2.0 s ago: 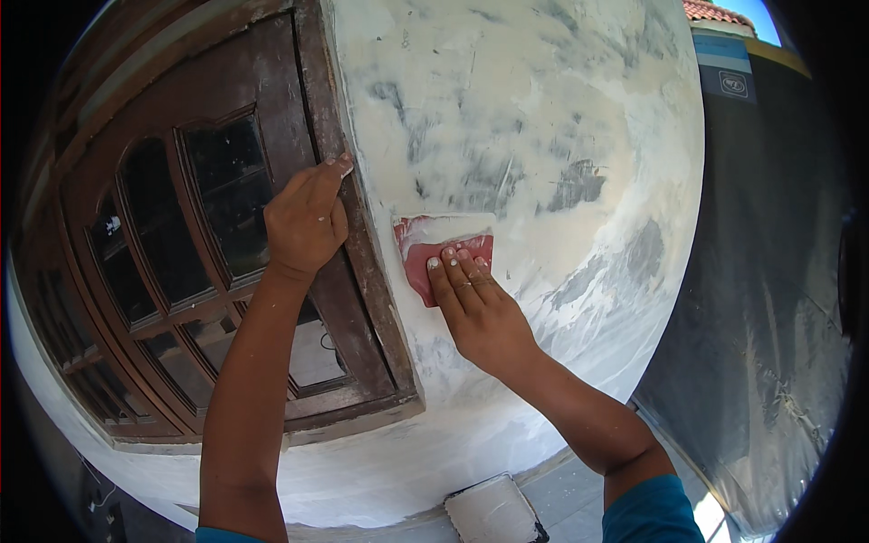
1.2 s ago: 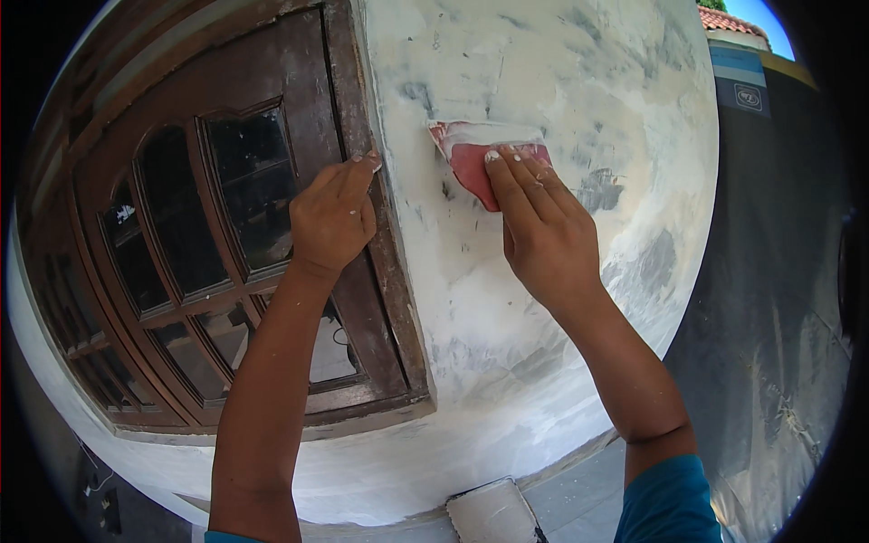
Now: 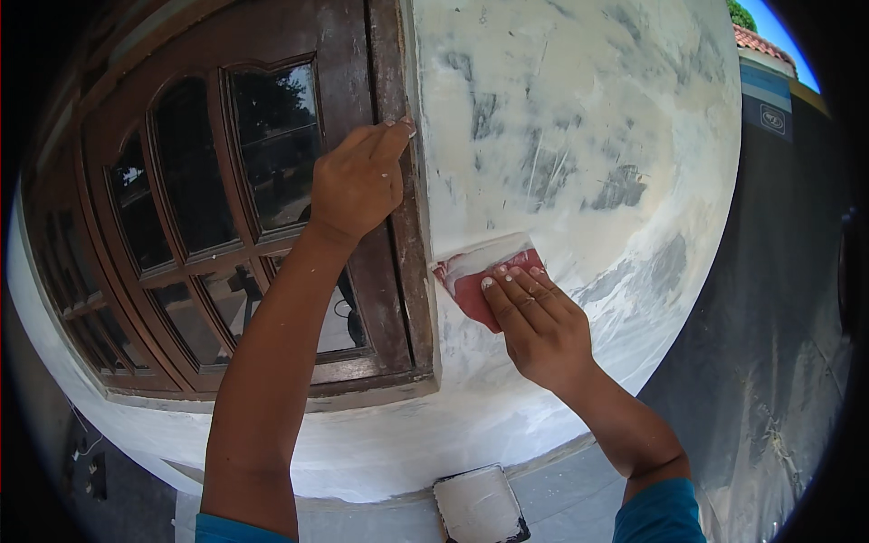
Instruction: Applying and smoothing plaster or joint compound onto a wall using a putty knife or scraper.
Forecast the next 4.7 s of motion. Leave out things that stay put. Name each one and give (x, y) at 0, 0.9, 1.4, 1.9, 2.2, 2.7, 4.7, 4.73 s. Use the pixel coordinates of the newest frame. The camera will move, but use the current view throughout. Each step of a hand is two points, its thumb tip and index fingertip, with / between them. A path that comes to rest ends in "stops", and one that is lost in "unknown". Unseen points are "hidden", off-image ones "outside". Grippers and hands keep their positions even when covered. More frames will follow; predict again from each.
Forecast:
red plastic putty scraper: (487, 276) (464, 188) (507, 232) (484, 269) (499, 155) (489, 265) (498, 271) (496, 284)
right hand: (506, 310)/(493, 276) (486, 241)/(470, 208) (536, 263)/(520, 225) (507, 302)/(492, 264) (522, 204)/(510, 159) (510, 301)/(496, 262) (511, 301)/(503, 267) (511, 317)/(502, 285)

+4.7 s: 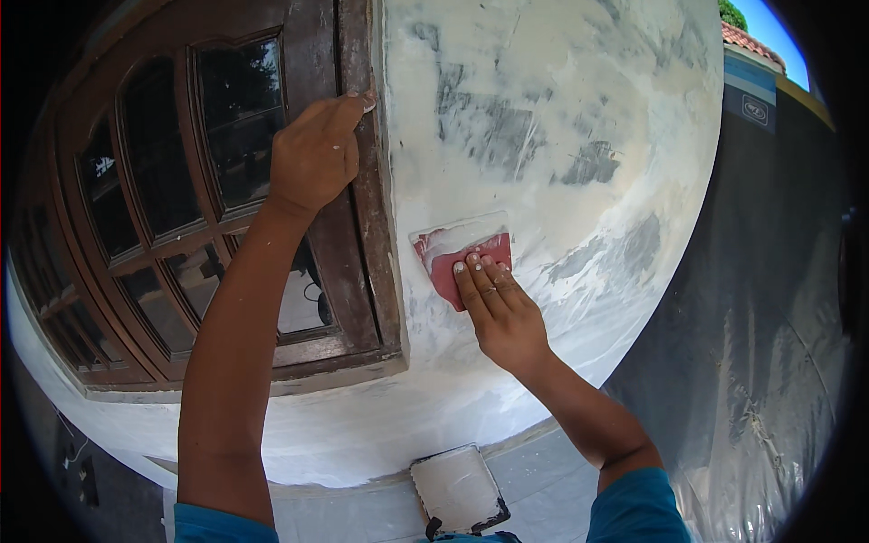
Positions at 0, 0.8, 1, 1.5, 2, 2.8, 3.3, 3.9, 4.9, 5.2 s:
red plastic putty scraper: (460, 259) (510, 127) (488, 166) (512, 195) (563, 131) (549, 224) (564, 133) (502, 352) (473, 500) (471, 517)
left hand: (341, 124)/(365, 101) (334, 127)/(362, 97) (331, 128)/(360, 97) (329, 128)/(355, 99) (328, 128)/(353, 96) (324, 128)/(350, 99) (320, 130)/(340, 102) (394, 373)/(383, 329) (361, 494)/(371, 487) (361, 511)/(372, 504)
right hand: (477, 292)/(467, 259) (530, 167)/(525, 126) (495, 215)/(490, 174) (548, 205)/(535, 188) (579, 170)/(572, 141) (564, 248)/(560, 224) (578, 170)/(574, 141) (511, 376)/(511, 361) (480, 509)/(481, 502) (482, 524)/(484, 516)

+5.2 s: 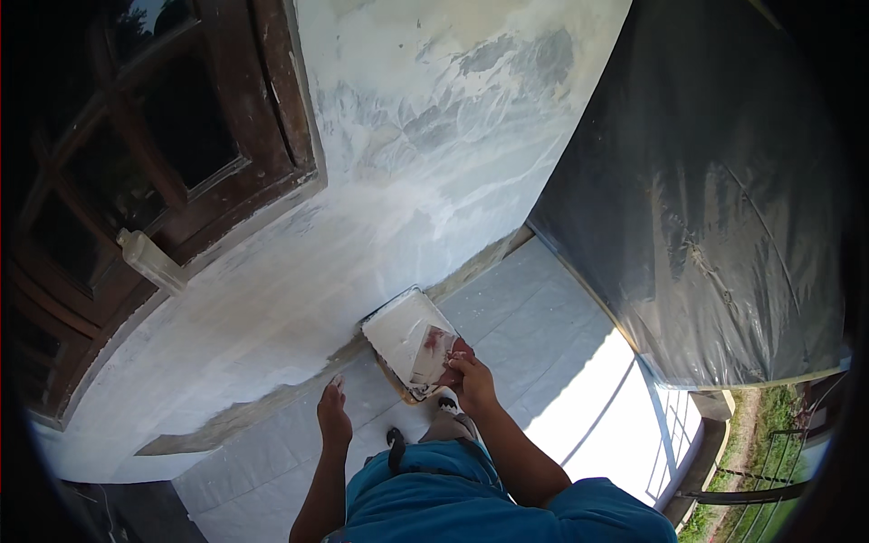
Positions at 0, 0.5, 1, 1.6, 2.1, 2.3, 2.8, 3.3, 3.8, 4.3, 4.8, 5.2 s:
red plastic putty scraper: (440, 357) (446, 360) (421, 360) (415, 375) (424, 356) (430, 353) (430, 356) (432, 355) (434, 354) (440, 331) (498, 269) (559, 139)
left hand: (329, 384)/(337, 375) (372, 398)/(384, 404) (382, 380)/(392, 389) (377, 383)/(392, 390) (370, 389)/(386, 389) (365, 391)/(378, 384) (367, 386)/(383, 378) (368, 386)/(384, 379) (371, 381)/(387, 376) (356, 364)/(377, 354) (393, 298)/(414, 288) unknown
right hand: (453, 361)/(452, 353) (452, 358)/(455, 355) (428, 356)/(429, 353) (422, 369)/(420, 369) (434, 355)/(430, 349) (435, 354)/(433, 345) (436, 358)/(434, 353) (440, 356)/(438, 352) (440, 356)/(439, 351) (449, 336)/(446, 328) (510, 278)/(503, 264) (570, 148)/(563, 140)

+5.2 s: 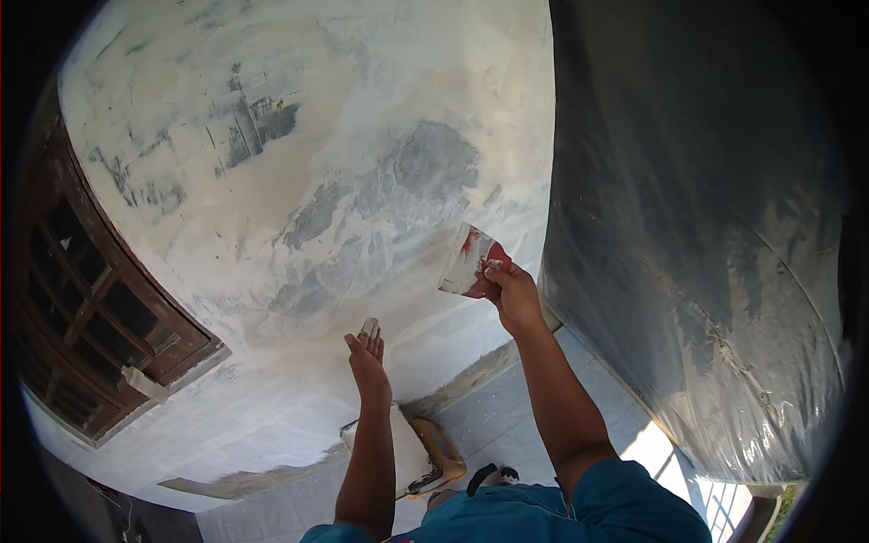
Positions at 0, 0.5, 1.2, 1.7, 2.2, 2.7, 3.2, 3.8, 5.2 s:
red plastic putty scraper: (472, 263) (456, 153) (420, 215) (434, 184) (458, 156) (452, 178) (406, 218) (425, 241) (452, 214)
right hand: (487, 273)/(481, 263) (467, 183)/(471, 158) (428, 245)/(426, 215) (421, 222)/(422, 192) (446, 193)/(451, 163) (463, 214)/(462, 180) (412, 248)/(407, 218) (429, 268)/(425, 241) (464, 246)/(462, 215)

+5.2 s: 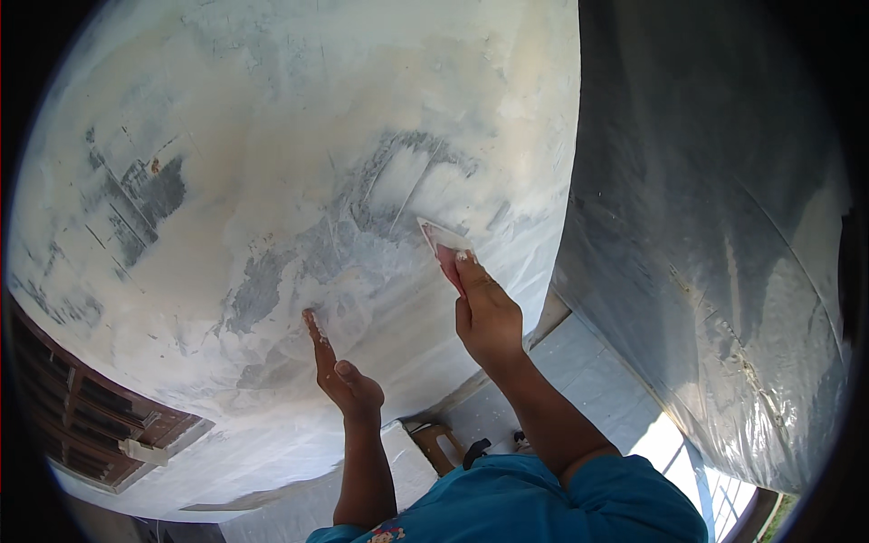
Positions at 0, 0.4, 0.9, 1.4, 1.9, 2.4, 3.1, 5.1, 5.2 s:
red plastic putty scraper: (447, 251) (400, 270) (402, 212) (404, 173) (486, 160) (480, 197) (442, 146) (469, 294) (471, 294)
left hand: (337, 363)/(311, 313) (340, 363)/(316, 313) (329, 336)/(306, 294) (328, 342)/(305, 295) (330, 343)/(307, 295) unknown
right hand: (465, 292)/(461, 254) (404, 305)/(397, 273) (399, 258)/(392, 226) (401, 234)/(395, 194) (481, 215)/(482, 178) (486, 245)/(488, 208) (443, 211)/(440, 169) (492, 292)/(485, 285) (494, 292)/(486, 283)

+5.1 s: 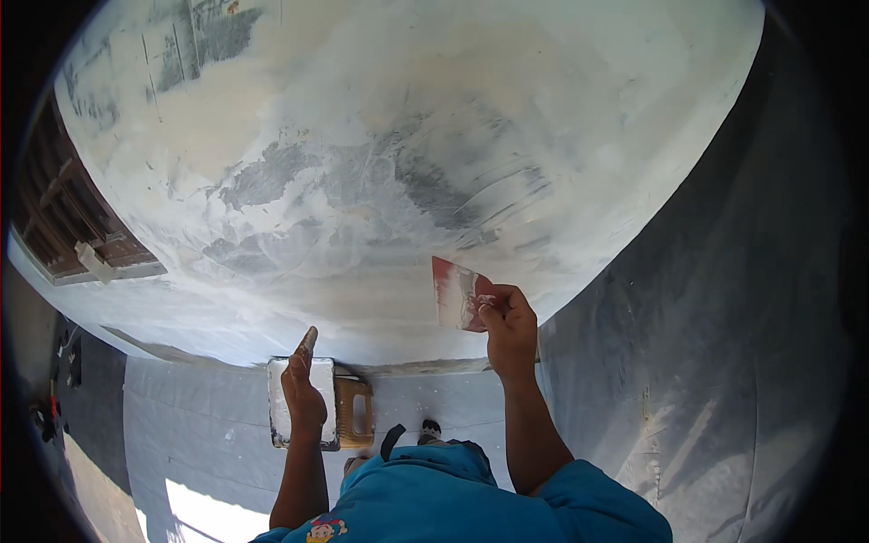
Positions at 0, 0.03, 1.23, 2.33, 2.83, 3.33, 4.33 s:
red plastic putty scraper: (462, 295) (463, 296) (500, 208) (550, 182) (517, 185) (505, 143) (400, 244)
left hand: (290, 354)/(311, 333) (286, 355)/(309, 333) (402, 292)/(382, 231) (366, 291)/(363, 227) (342, 281)/(337, 215) (320, 274)/(315, 206) (309, 265)/(309, 201)
right hand: (483, 307)/(481, 296) (485, 307)/(483, 295) (468, 246)/(483, 215) (531, 235)/(552, 206) (499, 241)/(521, 204) (483, 213)/(503, 169) (394, 277)/(403, 247)

